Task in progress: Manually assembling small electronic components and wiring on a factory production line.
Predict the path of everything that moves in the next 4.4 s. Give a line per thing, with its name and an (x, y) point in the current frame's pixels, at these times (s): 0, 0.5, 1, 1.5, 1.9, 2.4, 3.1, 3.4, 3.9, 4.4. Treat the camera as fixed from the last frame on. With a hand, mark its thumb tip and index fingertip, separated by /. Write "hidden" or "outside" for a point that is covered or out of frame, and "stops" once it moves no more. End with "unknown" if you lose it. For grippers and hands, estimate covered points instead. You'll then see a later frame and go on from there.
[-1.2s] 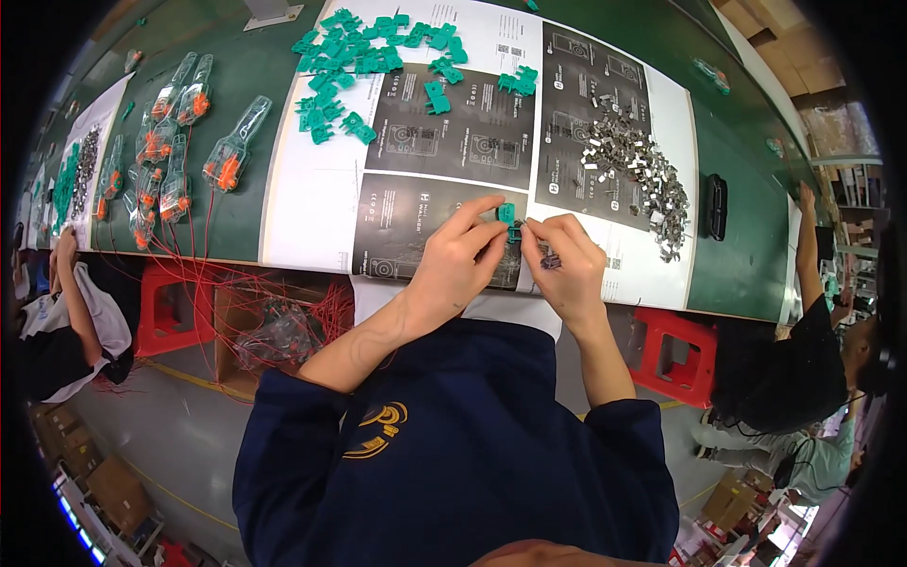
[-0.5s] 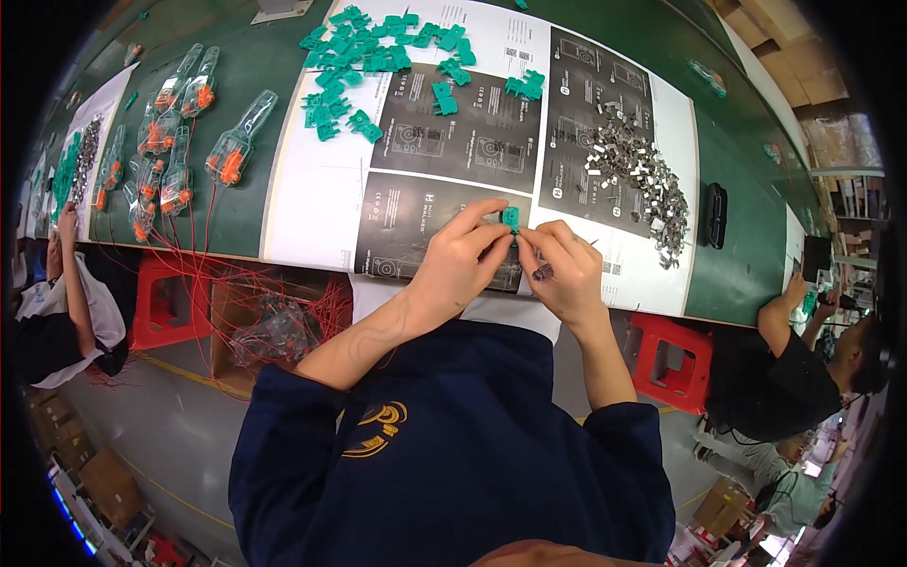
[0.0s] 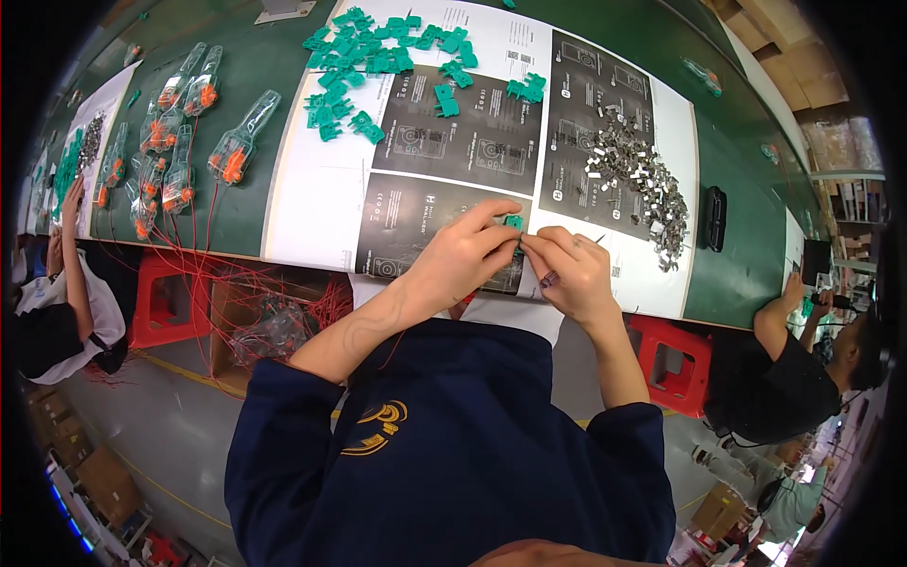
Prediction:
green plastic connector housing: (513, 224) (517, 237) (517, 248) (516, 250) (509, 250) (511, 256) (506, 251) (514, 257) (511, 260) (507, 268)
small screwdriver with purple handle: (550, 278) (558, 235) (546, 278) (552, 262) (515, 287) (534, 277) (608, 249) (555, 286) (552, 297) (547, 310)
left hand: (507, 247)/(516, 234) (511, 259)/(516, 244) (515, 266)/(519, 243) (511, 271)/(517, 248) (488, 289)/(505, 263) (483, 292)/(502, 266) (495, 278)/(505, 255) (497, 284)/(501, 263) (493, 277)/(489, 273) (493, 278)/(490, 281)
right hand: (531, 250)/(530, 241) (532, 249)/(535, 245) (534, 256)/(538, 247) (537, 272)/(547, 268) (489, 324)/(510, 339) (575, 302)/(569, 324) (553, 232)/(550, 257) (520, 273)/(521, 275) (522, 271)/(523, 273) (518, 277)/(519, 274)

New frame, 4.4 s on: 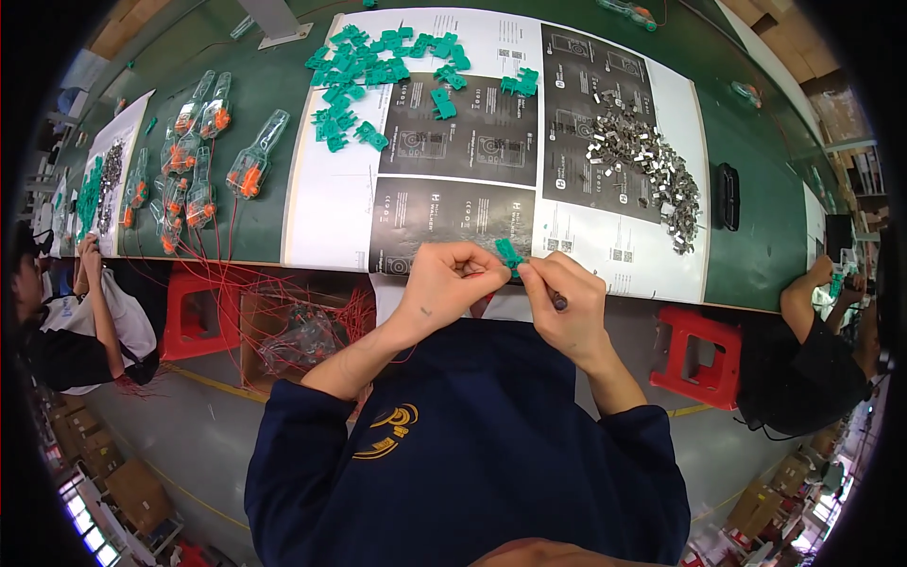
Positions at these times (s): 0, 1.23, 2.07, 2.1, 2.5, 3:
green plastic connector housing: (509, 257) (517, 288) (771, 153) (775, 148) (749, 88) (714, 32)
small screwdriver with purple handle: (556, 298) hidden hidden hidden (752, 144) (632, 75)
clear and orange plastic assembly with red wire: (256, 156) (256, 156) (253, 152) (249, 136) outside outside
left hand: (501, 270)/(499, 274) (504, 299)/(513, 274) (263, 180)/(238, 171) (264, 161)/(242, 160) outside (580, 17)/outside
right hand: (525, 266)/(526, 264) (516, 301)/(524, 288) (769, 162)/(762, 167) (778, 156)/(770, 159) (769, 109)/(760, 111) (629, 21)/(618, 30)

